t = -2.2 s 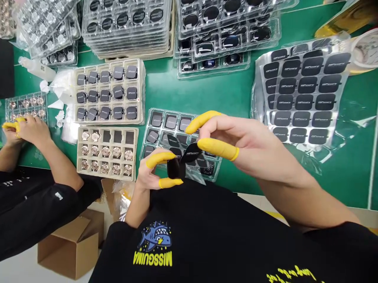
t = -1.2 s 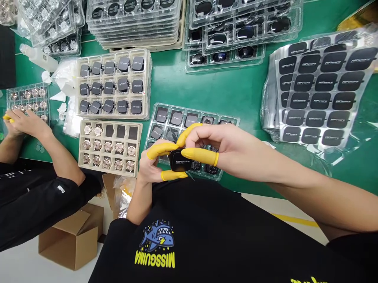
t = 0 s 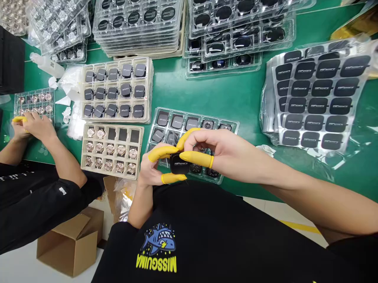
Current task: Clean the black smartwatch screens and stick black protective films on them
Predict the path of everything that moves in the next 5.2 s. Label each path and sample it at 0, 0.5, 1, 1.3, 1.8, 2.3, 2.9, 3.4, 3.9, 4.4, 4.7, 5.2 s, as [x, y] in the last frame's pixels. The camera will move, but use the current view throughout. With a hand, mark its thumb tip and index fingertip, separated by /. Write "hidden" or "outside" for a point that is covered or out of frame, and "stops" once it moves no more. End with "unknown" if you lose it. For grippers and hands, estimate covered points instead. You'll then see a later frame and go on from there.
black smartwatch body: [180, 164] [180, 164] [180, 163] [182, 161] [182, 165] [179, 162] [186, 140] stops
black protective film: [180, 164] [180, 164] [180, 164] [182, 161] [182, 165] [179, 162] [186, 140] stops
black smartwatch body: hidden hidden hidden hidden hidden hidden [181, 160] [181, 159] [182, 159] [169, 166] [159, 163] [168, 172]
clear sheet of black films: hidden hidden hidden hidden hidden hidden [137, 177] [139, 171] [151, 164] [151, 153] [156, 153] [162, 191]
left hand: [185, 188]/[176, 150] [186, 189]/[176, 151] [185, 189]/[175, 151] [183, 173]/[179, 149] [178, 174]/[172, 161] [88, 127]/[106, 136] [57, 73]/[73, 94] [84, 96]/[79, 97] [160, 187]/[161, 180] [164, 176]/[170, 165] [154, 172]/[160, 162] [174, 194]/[170, 168]
right hand: [173, 161]/[188, 160] [174, 162]/[189, 160] [180, 156]/[184, 146] [174, 178]/[181, 160] [169, 157]/[184, 166] [173, 150]/[183, 161] [186, 139]/[189, 134] [181, 164]/[181, 161] [174, 163]/[175, 155] [162, 179]/[158, 160] [159, 172]/[162, 152] [166, 166]/[164, 162]

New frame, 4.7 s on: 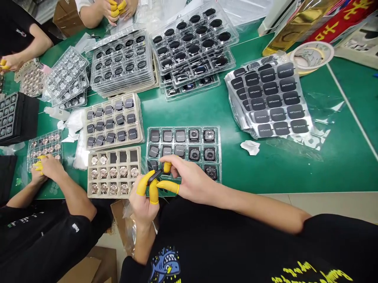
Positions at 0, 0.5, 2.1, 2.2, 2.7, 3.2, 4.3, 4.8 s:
black smartwatch body: [156, 175] [164, 181] hidden [170, 179] [174, 174] [173, 175] [169, 176] [169, 179]
clear sheet of black films: [152, 167] [162, 201] hidden [187, 167] [186, 162] [181, 165] hidden hidden
white cleaning cloth: [250, 147] [250, 147] [250, 147] [250, 147] [251, 142] [235, 150] [166, 187] [161, 180]
left hand: [154, 184]/[156, 174] [174, 201]/[166, 178] unknown
right hand: [157, 184]/[157, 166] [161, 175]/[160, 173] [321, 128]/[331, 128] [314, 124]/[320, 123] [257, 148]/[252, 144] [229, 155]/[229, 149] [175, 179]/[170, 184] [170, 176]/[166, 178]

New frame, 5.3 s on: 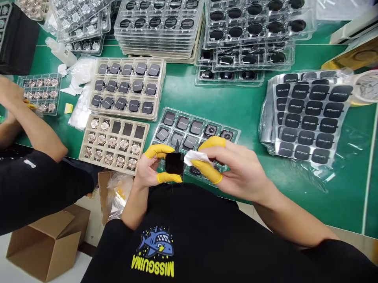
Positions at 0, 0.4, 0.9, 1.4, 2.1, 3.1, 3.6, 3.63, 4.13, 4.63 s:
clear sheet of black films: [178, 147] [178, 151] [178, 156] [178, 146] [177, 148] [179, 152] [174, 153] stops
white cleaning cloth: [194, 158] [174, 156] [191, 156] [172, 167] [170, 171] [170, 175] [195, 160] [192, 163] [172, 156] [185, 167]
left hand: [179, 189]/[169, 150] [183, 185]/[175, 151] [175, 183]/[166, 150] [176, 189]/[170, 152] [175, 191]/[171, 155] [177, 192]/[174, 158] [173, 185]/[164, 151] [174, 186]/[165, 151] [177, 187]/[169, 154] [175, 189]/[163, 152]
right hand: [195, 159]/[195, 161] [183, 154]/[175, 154] [195, 156]/[191, 159] [177, 166]/[172, 167] [175, 173]/[170, 173] [175, 174]/[170, 175] [191, 160]/[190, 164] [190, 163]/[188, 167] [181, 155]/[175, 157] [189, 166]/[186, 170]

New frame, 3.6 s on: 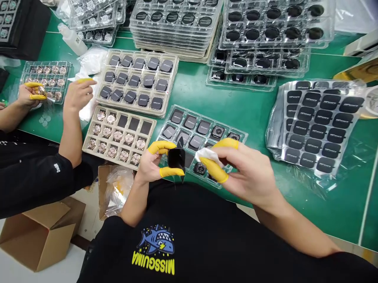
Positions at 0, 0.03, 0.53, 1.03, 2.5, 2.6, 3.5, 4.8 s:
black smartwatch body: [177, 158] [177, 159] [179, 161] [176, 160] hidden hidden [177, 182] [183, 174]
clear sheet of black films: [182, 149] [182, 149] [183, 150] [184, 150] [185, 162] [185, 160] [205, 167] [199, 174]
white cleaning cloth: [208, 155] [204, 158] [182, 150] [198, 161] [290, 168] stops
black protective film: hidden hidden hidden hidden hidden hidden [223, 154] [212, 163]
right hand: [202, 156]/[200, 160] [200, 159]/[199, 162] [191, 150]/[184, 152] [199, 162]/[197, 165] [201, 158]/[200, 141] [200, 162]/[195, 144] [212, 154]/[210, 148] [201, 166]/[202, 155]

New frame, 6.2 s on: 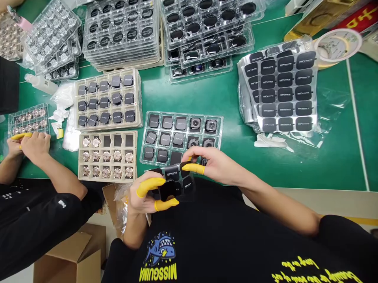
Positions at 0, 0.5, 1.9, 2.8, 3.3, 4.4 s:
black smartwatch body: [168, 190] [169, 187] [166, 170] stops
clear sheet of black films: [180, 181] [180, 181] [184, 175] stops
black protective film: [185, 167] [184, 169] [168, 172] stops
left hand: [179, 204]/[164, 181] [177, 200]/[165, 178] [178, 190]/[162, 159] [176, 192]/[162, 158] stops
right hand: [181, 168]/[184, 166] [183, 164]/[188, 167] [165, 167]/[170, 166] [169, 167]/[169, 166] [168, 167]/[169, 166] [165, 171]/[169, 168]

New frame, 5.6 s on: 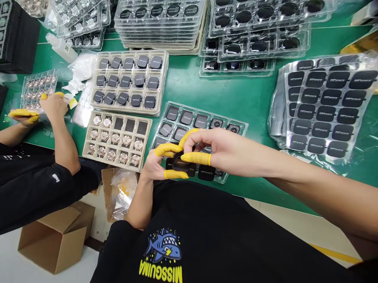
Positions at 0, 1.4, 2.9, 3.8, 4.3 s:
black smartwatch body: [180, 161] [182, 160] [188, 153] hidden hidden
clear sheet of black films: [199, 171] [196, 174] [177, 175] [185, 154] hidden
black protective film: [184, 164] [182, 160] [188, 153] hidden hidden
black smartwatch body: [217, 124] [217, 124] [217, 124] [222, 117] hidden
left hand: [184, 185]/[179, 150] [183, 177]/[176, 149] [166, 182]/[156, 153] [175, 157]/[172, 135] [200, 156]/[200, 141]
right hand: [183, 161]/[186, 160] [181, 154]/[182, 157] [224, 135]/[226, 129] [212, 129]/[215, 126] unknown

